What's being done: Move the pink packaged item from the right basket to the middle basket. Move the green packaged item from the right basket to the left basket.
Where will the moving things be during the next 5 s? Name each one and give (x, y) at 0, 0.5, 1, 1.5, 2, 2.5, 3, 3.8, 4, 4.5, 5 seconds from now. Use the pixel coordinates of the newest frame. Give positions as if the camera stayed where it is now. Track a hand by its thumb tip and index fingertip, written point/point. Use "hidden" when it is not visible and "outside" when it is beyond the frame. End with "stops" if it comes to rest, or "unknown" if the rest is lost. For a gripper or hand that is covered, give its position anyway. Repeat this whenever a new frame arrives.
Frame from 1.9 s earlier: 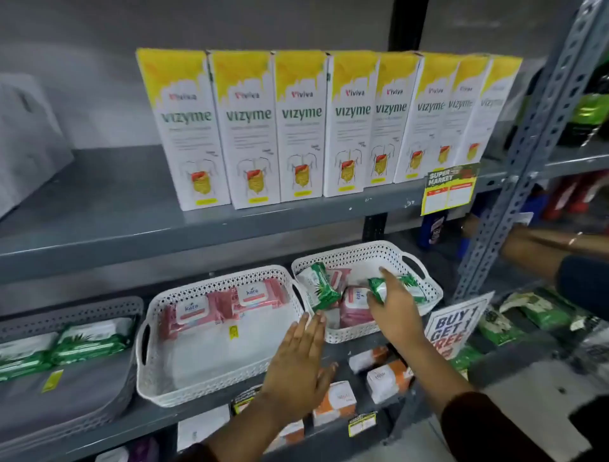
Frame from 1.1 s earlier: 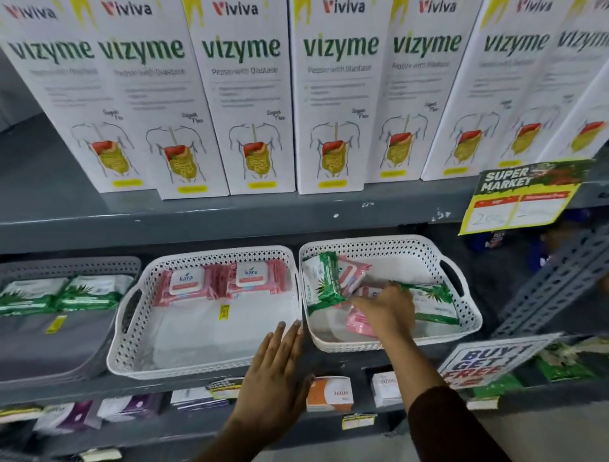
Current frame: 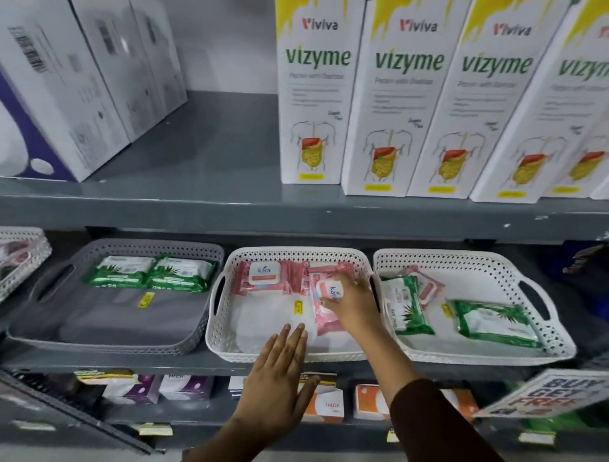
green and white wipes pack: (405, 305) (405, 305) (357, 270) (168, 292) (166, 292) (172, 291) stops
pink Kara wipes pack: (424, 286) (424, 286) (424, 286) (424, 286) (424, 286) (424, 286) (408, 291) (265, 298) (258, 302) stops
green and white wipes pack: (495, 323) (495, 323) (495, 323) (495, 323) (495, 323) (495, 323) (495, 323) (495, 323) (495, 323) (495, 323) (439, 310)
left hand: (316, 375)/(304, 333) (372, 376)/(358, 336) (271, 364)/(259, 329) (126, 357)/(124, 337) (154, 349)/(152, 327) (312, 353)/(303, 328) (335, 355)/(321, 321) (247, 375)/(241, 340) (248, 371)/(241, 344) (361, 385)/(351, 348) (410, 383)/(390, 346)
right hand: (323, 299)/(332, 277) (402, 313)/(415, 304) (361, 282)/(376, 257) (167, 302)/(168, 281) (175, 294)/(175, 272) (386, 285)/(379, 273) (412, 300)/(424, 277) (269, 317)/(262, 284) (265, 318)/(254, 288) (398, 292)/(394, 284) (444, 332)/(458, 306)

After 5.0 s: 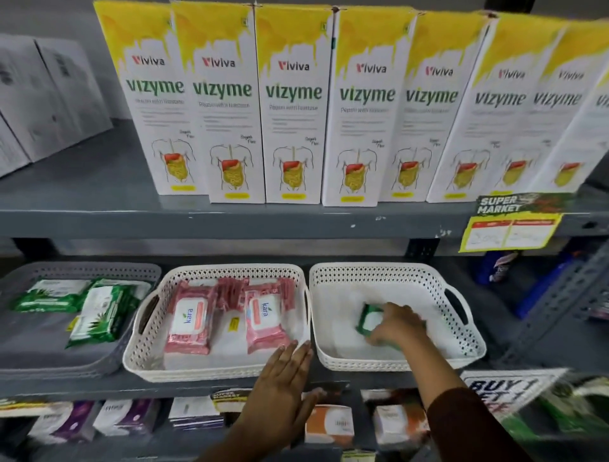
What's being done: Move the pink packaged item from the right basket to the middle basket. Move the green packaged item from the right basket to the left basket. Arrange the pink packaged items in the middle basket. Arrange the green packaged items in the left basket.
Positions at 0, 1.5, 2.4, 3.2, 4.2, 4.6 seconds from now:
pink Kara wipes pack: (265, 317) (265, 317) (264, 314) (259, 323) (284, 323) (284, 323)
pink Kara wipes pack: (190, 321) (190, 321) (195, 317) (203, 324) (182, 325) (182, 325)
green and white wipes pack: (377, 322) (38, 318) (39, 317) (39, 317) (39, 317) (35, 307)
left hand: (320, 389)/(309, 356) outside (205, 312)/(169, 287) (200, 322)/(214, 306) (145, 297)/(155, 285) (61, 304)/(8, 306)
right hand: (367, 340)/(384, 315) (28, 319)/(43, 315) (240, 319)/(270, 302) (260, 329)/(254, 299) (214, 293)/(223, 278) (109, 306)/(81, 290)

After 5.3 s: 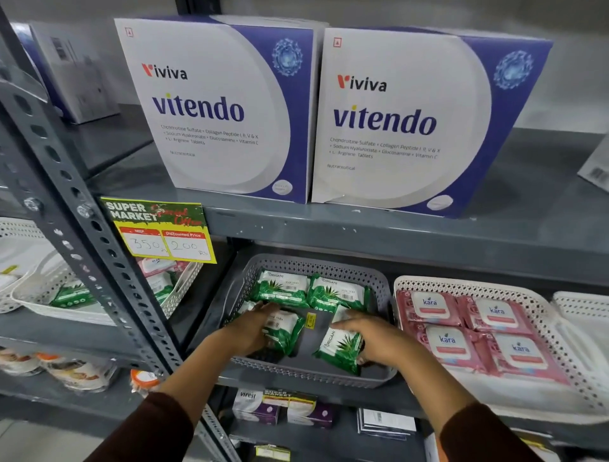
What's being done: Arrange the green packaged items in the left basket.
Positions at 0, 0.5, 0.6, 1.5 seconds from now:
green and white wipes pack: (344, 341) (327, 326) (326, 325) (338, 324)
left hand: (267, 340)/(278, 305) (282, 328)/(286, 293) (283, 327)/(286, 291) (417, 321)/(412, 301)
right hand: (363, 363)/(332, 324) (328, 340)/(336, 313) (329, 338)/(334, 310) (427, 303)/(430, 279)

